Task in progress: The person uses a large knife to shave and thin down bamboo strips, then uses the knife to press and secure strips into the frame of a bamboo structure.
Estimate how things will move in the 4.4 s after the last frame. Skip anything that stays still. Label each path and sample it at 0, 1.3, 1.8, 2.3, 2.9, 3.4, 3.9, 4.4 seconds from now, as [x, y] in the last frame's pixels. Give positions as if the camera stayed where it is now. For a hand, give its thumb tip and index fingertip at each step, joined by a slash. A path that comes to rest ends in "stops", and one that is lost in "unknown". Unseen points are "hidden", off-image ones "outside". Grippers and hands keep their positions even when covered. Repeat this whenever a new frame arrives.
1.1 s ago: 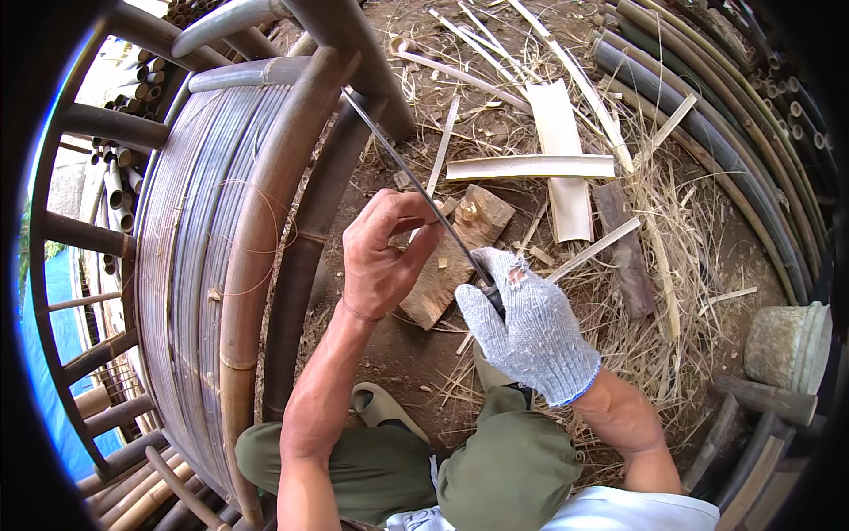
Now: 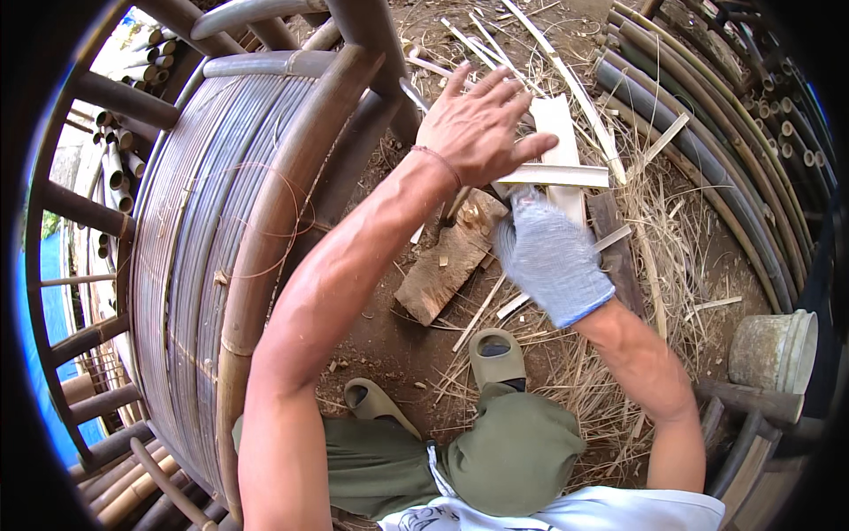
large knife: [494, 186] [416, 286] [512, 176] [453, 237] [475, 231] [429, 243] [522, 166] [476, 205]
long bamboo strip with a pale edge: hidden [436, 255] [420, 294] [459, 258] [360, 345] [435, 267] [447, 304] [460, 286]
left hand: [554, 143]/[526, 86] [430, 351]/[428, 335] [416, 385]/[419, 363] [450, 340]/[446, 317] [445, 294]/[424, 281] [427, 346]/[431, 334] [426, 382]/[429, 362] [446, 370]/[446, 343]
right hand: [508, 216]/[519, 212] [461, 305]/[488, 298] [534, 215]/[546, 221] [483, 275]/[504, 274] [464, 273]/[466, 295] [466, 286]/[491, 281] [522, 214]/[537, 232] [511, 237]/[525, 247]

